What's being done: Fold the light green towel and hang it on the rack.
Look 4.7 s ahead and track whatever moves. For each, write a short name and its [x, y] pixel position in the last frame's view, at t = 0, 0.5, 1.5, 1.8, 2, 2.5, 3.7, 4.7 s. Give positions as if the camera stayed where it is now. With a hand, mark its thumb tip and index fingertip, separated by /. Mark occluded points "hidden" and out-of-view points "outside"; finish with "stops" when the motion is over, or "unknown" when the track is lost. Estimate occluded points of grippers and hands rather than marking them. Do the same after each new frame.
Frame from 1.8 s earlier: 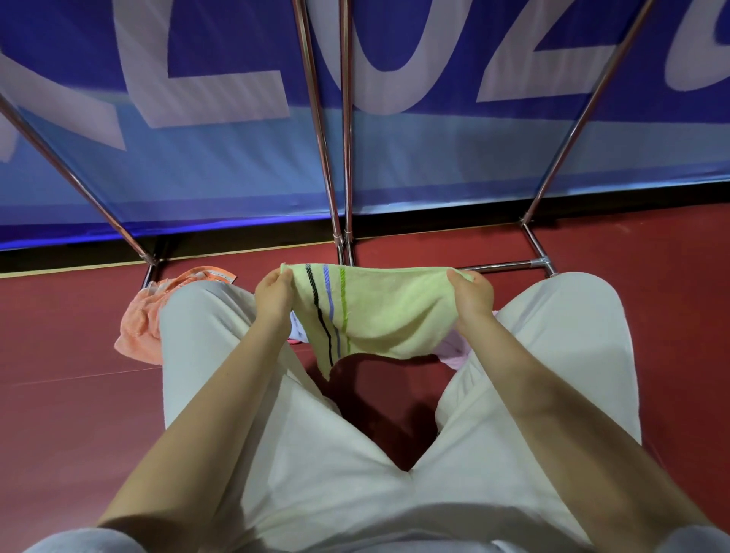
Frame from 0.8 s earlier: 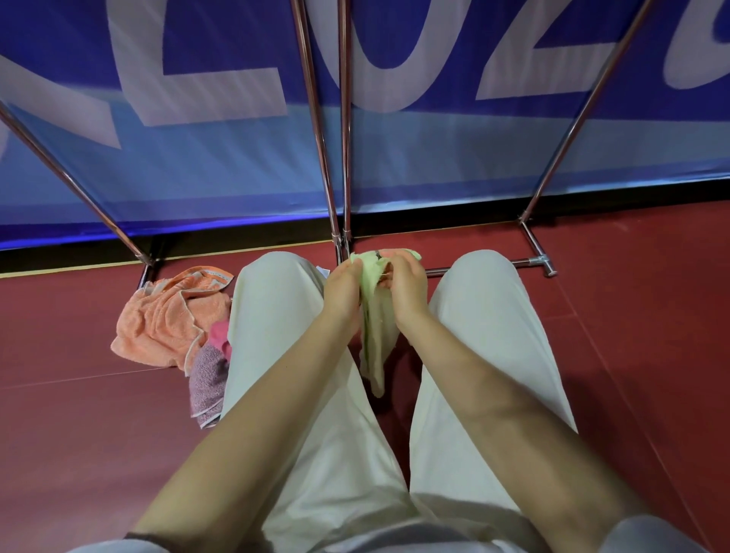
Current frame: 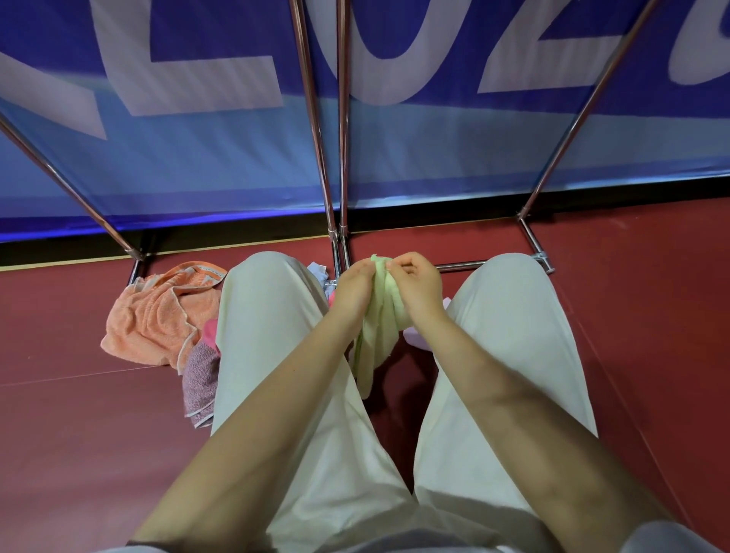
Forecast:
light green striped towel: [379, 317] [375, 317] [363, 328] [362, 325] [363, 330] [375, 314] [376, 312] [372, 290]
left hand: [371, 268]/[389, 268] [356, 258]/[368, 269] [348, 289]/[349, 309] [339, 284]/[351, 291] [317, 279]/[335, 281] [333, 278]/[347, 283] [357, 257]/[373, 259] [365, 253]/[371, 249]
right hand: [390, 264]/[390, 269] [377, 274]/[374, 268] [390, 311]/[393, 308] [387, 309]/[409, 312] [389, 291]/[397, 298] [402, 270]/[408, 279] [369, 257]/[381, 256] [368, 311]/[367, 296]

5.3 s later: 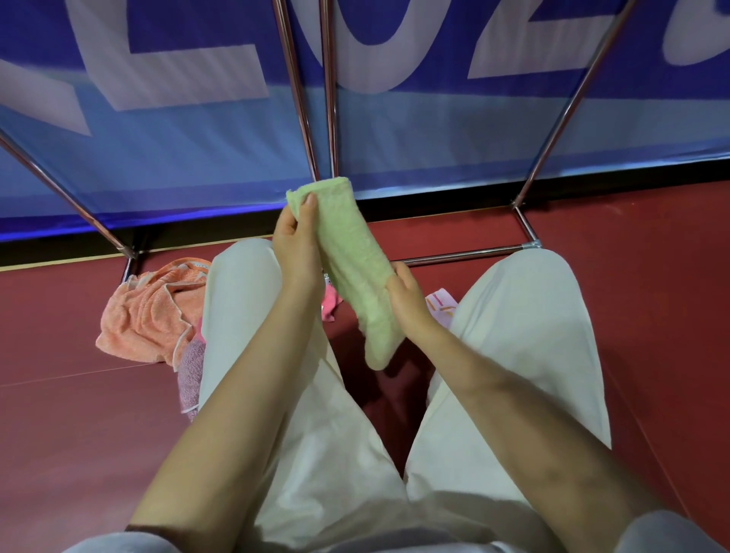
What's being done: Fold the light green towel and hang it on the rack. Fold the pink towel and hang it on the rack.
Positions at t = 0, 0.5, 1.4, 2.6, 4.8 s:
light green striped towel: [357, 268] [352, 202] outside outside hidden
left hand: [315, 197]/[326, 204] [291, 92]/[305, 95] outside outside [399, 284]/[399, 290]
right hand: [390, 281]/[380, 276] [353, 221]/[354, 218] outside outside [449, 306]/[442, 306]

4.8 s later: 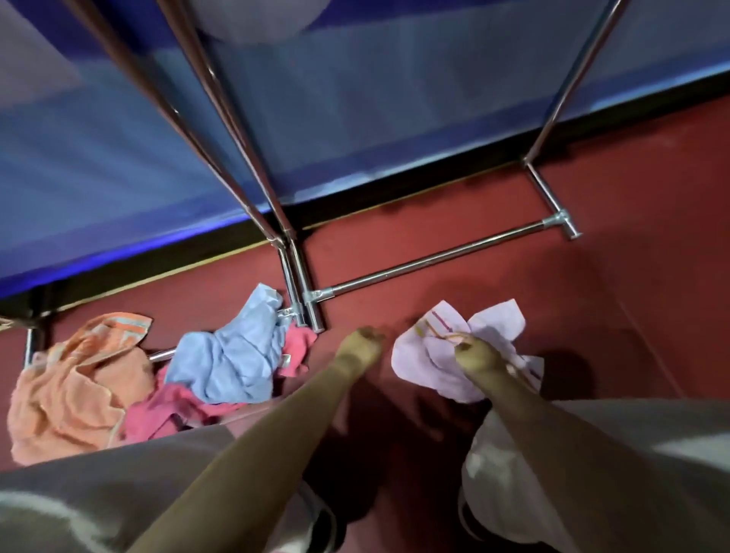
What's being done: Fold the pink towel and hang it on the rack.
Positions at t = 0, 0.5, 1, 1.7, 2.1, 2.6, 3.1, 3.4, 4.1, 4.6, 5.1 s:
pale pink striped towel: [456, 353] [460, 353] [437, 335] [357, 451] outside [294, 527] outside outside outside [293, 534] outside
left hand: [382, 338]/[383, 342] [413, 341]/[408, 338] [350, 305]/[354, 306] [308, 375]/[328, 374] [163, 459]/[193, 447] [16, 455]/[60, 427] [218, 442]/[213, 397] [260, 458]/[298, 419] [260, 459]/[276, 461] [53, 473]/[52, 488] [292, 475]/[323, 467]
right hand: [456, 349]/[447, 351] [458, 343]/[454, 353] [422, 297]/[421, 301] [360, 389]/[358, 385] outside [399, 470]/[390, 460] [364, 460]/[352, 470] [333, 491]/[317, 505] [360, 478]/[365, 498] [382, 465]/[401, 498] [340, 509]/[337, 506]

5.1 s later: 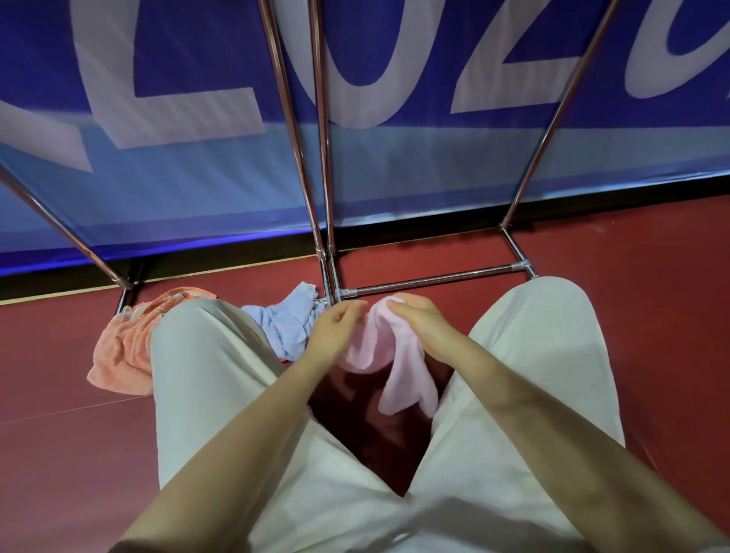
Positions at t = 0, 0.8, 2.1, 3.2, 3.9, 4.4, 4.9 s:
pale pink striped towel: [390, 351] [386, 360] [367, 329] [361, 334] [371, 366] [363, 350] [370, 354]
left hand: [358, 305]/[372, 310] [374, 317]/[382, 339] [305, 298]/[314, 295] [329, 293]/[327, 313] [320, 302]/[321, 308] [336, 308]/[346, 317] [352, 302]/[364, 300]
right hand: [386, 304]/[381, 315] [391, 309]/[382, 311] [395, 298]/[392, 307] [398, 314]/[401, 326] [402, 297]/[389, 297] [388, 306]/[378, 310] [374, 314]/[374, 316]

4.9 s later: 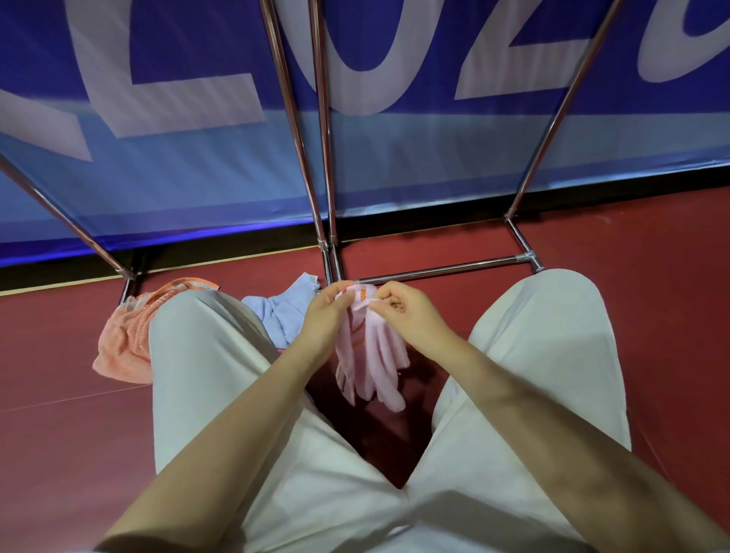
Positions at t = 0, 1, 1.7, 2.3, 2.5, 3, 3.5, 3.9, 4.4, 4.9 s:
pale pink striped towel: [370, 345] [383, 344] [364, 340] [387, 330] [379, 324] [336, 336] [326, 332] [331, 326] [334, 327] [340, 308]
left hand: [351, 292]/[363, 290] [357, 302]/[360, 306] [357, 284]/[375, 291] [372, 278]/[387, 285] [355, 269]/[372, 277] [291, 258]/[311, 264] [246, 247]/[266, 247] [273, 254]/[292, 259] [264, 253]/[282, 258] [247, 261]/[263, 262]
right hand: [373, 304]/[374, 307] [391, 288]/[392, 295] [377, 289]/[376, 295] [383, 272]/[381, 281] [371, 280]/[368, 281] [367, 318]/[376, 327] [389, 334]/[400, 340] [406, 335]/[409, 328] [407, 316]/[413, 319] [410, 281]/[418, 285]

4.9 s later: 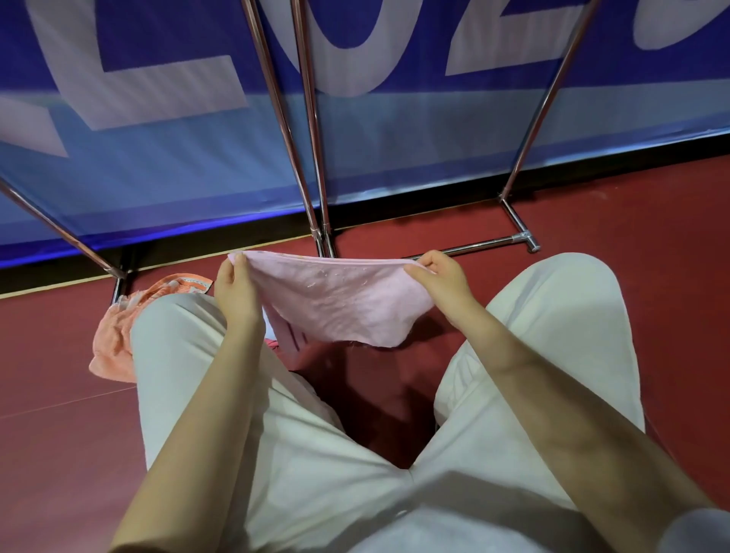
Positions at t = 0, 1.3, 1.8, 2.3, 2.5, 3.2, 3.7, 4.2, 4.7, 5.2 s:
pale pink striped towel: [336, 299] [356, 289] [362, 310] [368, 291] [374, 295] [382, 301] [387, 314] [376, 304] [391, 324] [377, 313]
left hand: [237, 255]/[255, 255] [237, 251]/[252, 254] [255, 254]/[265, 246] [295, 258]/[308, 253] [329, 254]/[340, 250] [356, 254]/[374, 250] [363, 258]/[375, 250] [351, 258]/[368, 254] [379, 261]/[397, 270] [358, 261]/[376, 257]
right hand: [407, 268]/[416, 271] [443, 249]/[447, 256] [456, 247]/[447, 238] [434, 251]/[425, 246] [410, 251]/[402, 257] [392, 256]/[383, 256] [383, 255]/[373, 239] [384, 253]/[379, 251] [382, 253]/[384, 260] [379, 262]/[373, 261]

